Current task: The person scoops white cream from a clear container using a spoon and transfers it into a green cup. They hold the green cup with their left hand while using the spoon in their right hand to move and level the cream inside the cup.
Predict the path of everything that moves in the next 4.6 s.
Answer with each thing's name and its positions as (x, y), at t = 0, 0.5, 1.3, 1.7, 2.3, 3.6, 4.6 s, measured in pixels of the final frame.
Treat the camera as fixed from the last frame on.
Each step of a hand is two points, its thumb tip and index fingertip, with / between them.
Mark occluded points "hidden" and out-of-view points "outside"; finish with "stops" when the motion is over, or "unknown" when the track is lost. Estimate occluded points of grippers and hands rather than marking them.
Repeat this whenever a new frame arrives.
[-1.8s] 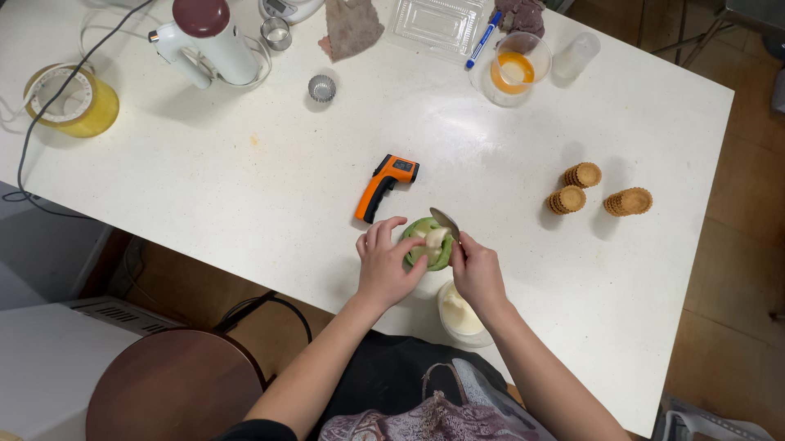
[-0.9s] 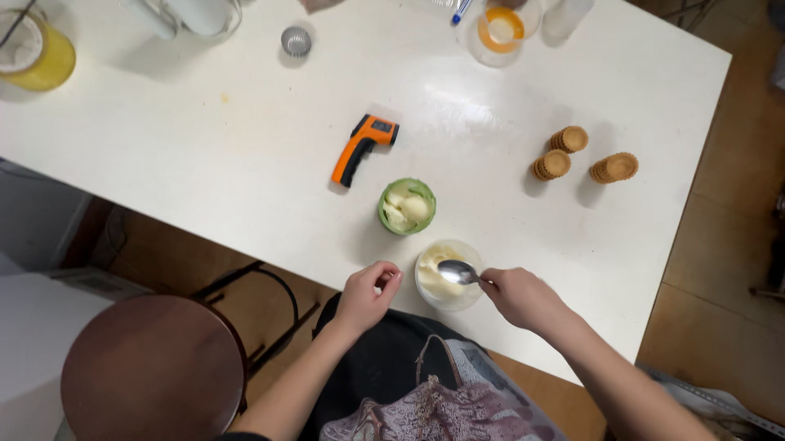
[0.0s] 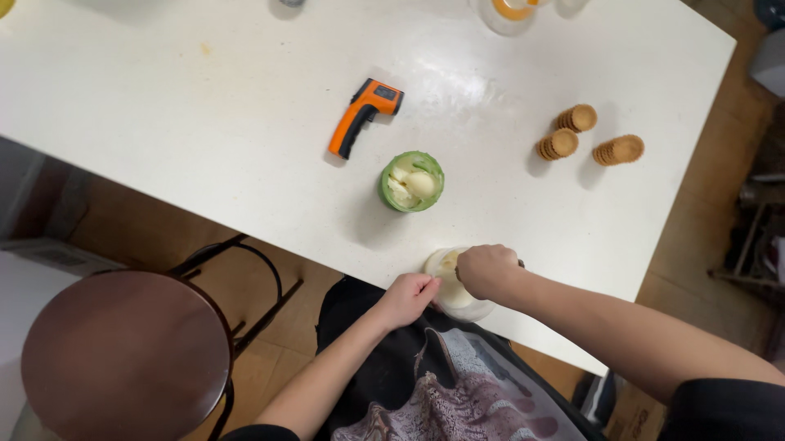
metal spoon: (460, 271) (440, 285) (444, 279) (466, 281) (470, 284) (492, 257) (499, 289)
clear plastic container of white cream: (459, 283) (449, 283) (449, 271) (477, 271) (518, 276) (509, 283) (517, 309)
left hand: (441, 281)/(436, 301) (430, 265)/(444, 246) (419, 273)/(440, 245) (435, 270)/(458, 239) (459, 271)/(483, 244) (451, 273)/(462, 241) (477, 290)/(466, 297)
right hand: (470, 277)/(476, 278) (443, 292)/(454, 294) (455, 291)/(453, 291) (485, 287)/(487, 292) (479, 292)/(482, 301) (501, 266)/(495, 274) (512, 301)/(506, 295)

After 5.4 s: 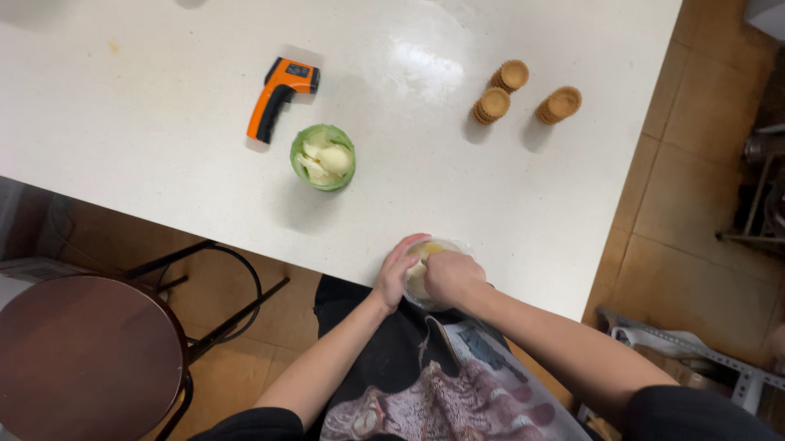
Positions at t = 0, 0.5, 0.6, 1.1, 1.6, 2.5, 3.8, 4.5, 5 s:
metal spoon: (427, 263) (430, 271) (431, 270) (438, 275) (447, 286) (457, 269) (414, 265) (341, 163) (394, 170)
left hand: (417, 261)/(430, 241) (413, 270)/(429, 241) (413, 269)/(429, 243) (417, 265)/(431, 241) (423, 264)/(434, 243) (395, 257)/(400, 235) (391, 267)/(398, 234) (312, 189)/(321, 158) (327, 184)/(325, 166)
right hand: (436, 279)/(437, 278) (434, 278)/(441, 288) (434, 280)/(442, 291) (441, 286)/(450, 297) (453, 297)/(461, 305) (468, 278)/(471, 286) (416, 274)/(420, 284) (351, 185)/(353, 185) (404, 195)/(402, 202)

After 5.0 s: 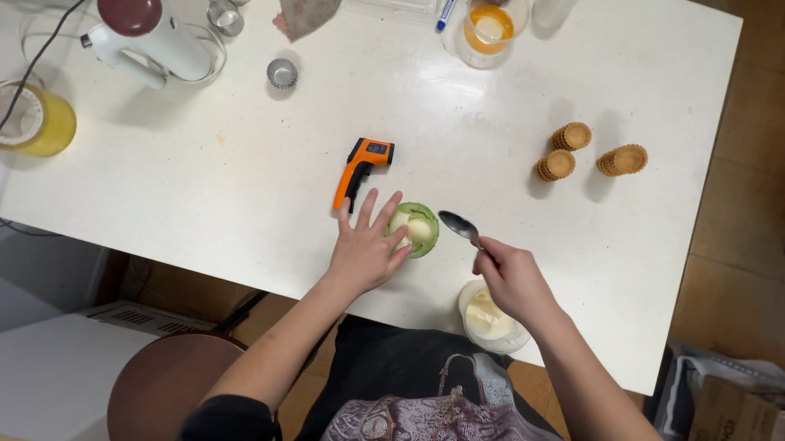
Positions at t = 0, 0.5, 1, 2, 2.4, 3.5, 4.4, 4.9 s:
metal spoon: (469, 233) (532, 305) (510, 321) (480, 304) (474, 303) (480, 306) (539, 313) (478, 305)
left hand: (408, 248)/(404, 230) (443, 276)/(446, 254) (475, 298)/(462, 306) (486, 349)/(484, 284) (484, 351)/(479, 275) (490, 349)/(485, 274) stops
right hand: (481, 256)/(477, 261) (546, 326)/(544, 318) (532, 336)/(535, 341) (491, 314)/(497, 311) (486, 315)/(487, 311) (483, 311)/(492, 317) (478, 324)/(481, 319) (474, 314)/(481, 321)

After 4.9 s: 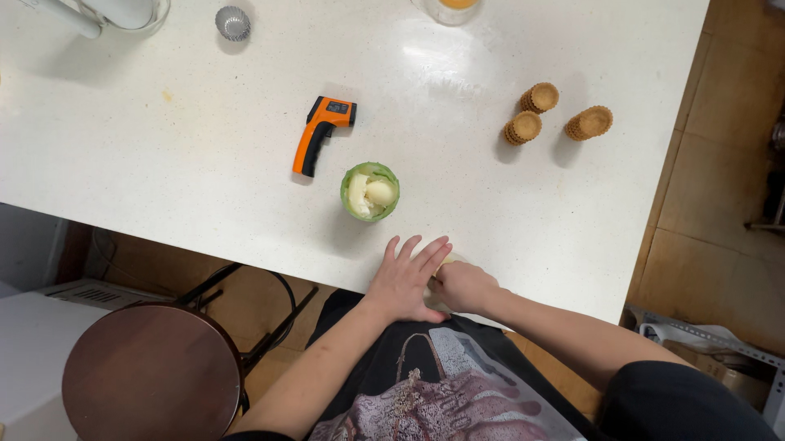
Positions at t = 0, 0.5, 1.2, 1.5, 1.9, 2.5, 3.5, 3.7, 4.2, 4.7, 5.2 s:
metal spoon: (438, 277) (437, 269) (417, 272) (415, 279) (424, 280) (423, 294) (421, 248) (440, 252) (477, 265) (432, 267) (429, 260)
clear plastic container of white cream: (448, 287) (433, 277) (423, 278) (422, 282) (422, 283) (427, 292) (426, 276) stops
left hand: (443, 322)/(447, 244) (428, 320)/(413, 245) (424, 300)/(396, 238) (426, 325)/(403, 243) (423, 329)/(404, 245) (420, 335)/(417, 256) (377, 216)/(365, 181) (380, 215)/(371, 183) (379, 237)/(376, 227) (410, 249)/(405, 222) (401, 266)/(398, 227)
right hand: (434, 286)/(441, 293) (458, 281)/(461, 280) (425, 283)/(428, 279) (414, 282)/(430, 286) (436, 289)/(442, 287) (427, 295)/(440, 301) (428, 252)/(435, 259) (445, 259)/(448, 266) (480, 270)/(481, 279) (440, 272)/(456, 279) (449, 271)/(452, 272)

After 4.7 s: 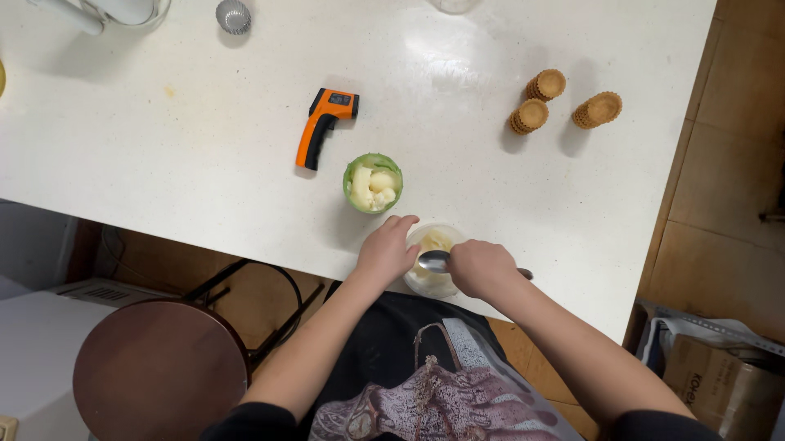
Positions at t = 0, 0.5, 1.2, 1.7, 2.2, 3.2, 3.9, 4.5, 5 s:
metal spoon: (443, 262) (440, 256) (494, 274) (437, 264) (442, 262) (438, 281) (449, 260) (433, 277) (439, 285)
clear plastic container of white cream: (435, 261) (436, 266) (450, 274) (451, 273) (450, 274) (447, 278) (449, 272) (447, 284) (446, 281)
left hand: (421, 245)/(416, 217) (412, 261)/(408, 222) (448, 313)/(442, 230) (445, 311)/(437, 231) (445, 311)/(438, 231) (445, 311)/(443, 253) (445, 305)/(443, 244) (440, 316)/(443, 253) (441, 314)/(443, 257)
right hand: (452, 267)/(468, 274) (460, 266)/(464, 267) (441, 271)/(444, 266) (446, 280)/(448, 276) (451, 283)/(461, 277) (448, 281)/(454, 284) (459, 272)/(459, 267) (440, 284)/(439, 281) (446, 285)/(456, 291)

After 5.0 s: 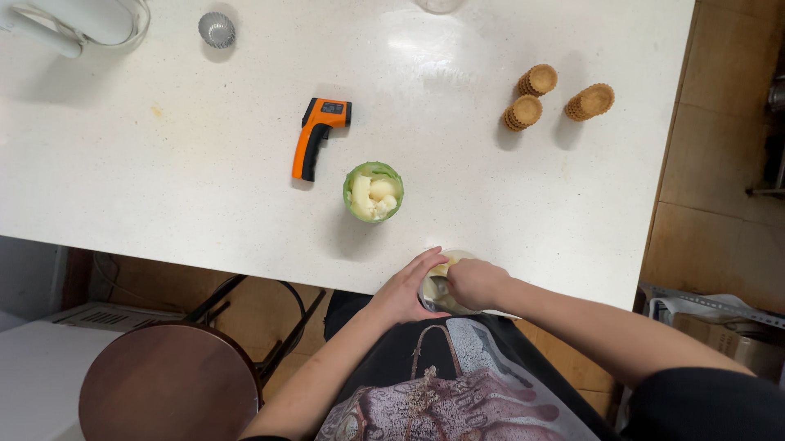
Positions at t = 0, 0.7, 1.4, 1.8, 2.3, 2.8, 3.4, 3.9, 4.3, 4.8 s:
metal spoon: (443, 287) (455, 276) (440, 268) (447, 280) (455, 286) (471, 266) (441, 267) (445, 284) (453, 290) (455, 272)
left hand: (447, 317)/(446, 259) (450, 313)/(454, 253) (451, 305)/(453, 245) (452, 308)/(454, 254) (450, 309)/(454, 249) (450, 301)/(446, 244) (452, 306)/(450, 243) (449, 313)/(454, 255) (445, 314)/(449, 253) (430, 282)/(438, 258)
right hand: (451, 287)/(460, 291) (466, 281)/(475, 287) (463, 296)/(457, 276) (454, 278)/(460, 284) (462, 288)/(472, 297) (477, 270)/(484, 281) (452, 273)/(454, 268) (448, 290)/(457, 288) (463, 295)/(466, 305) (457, 278)/(466, 298)

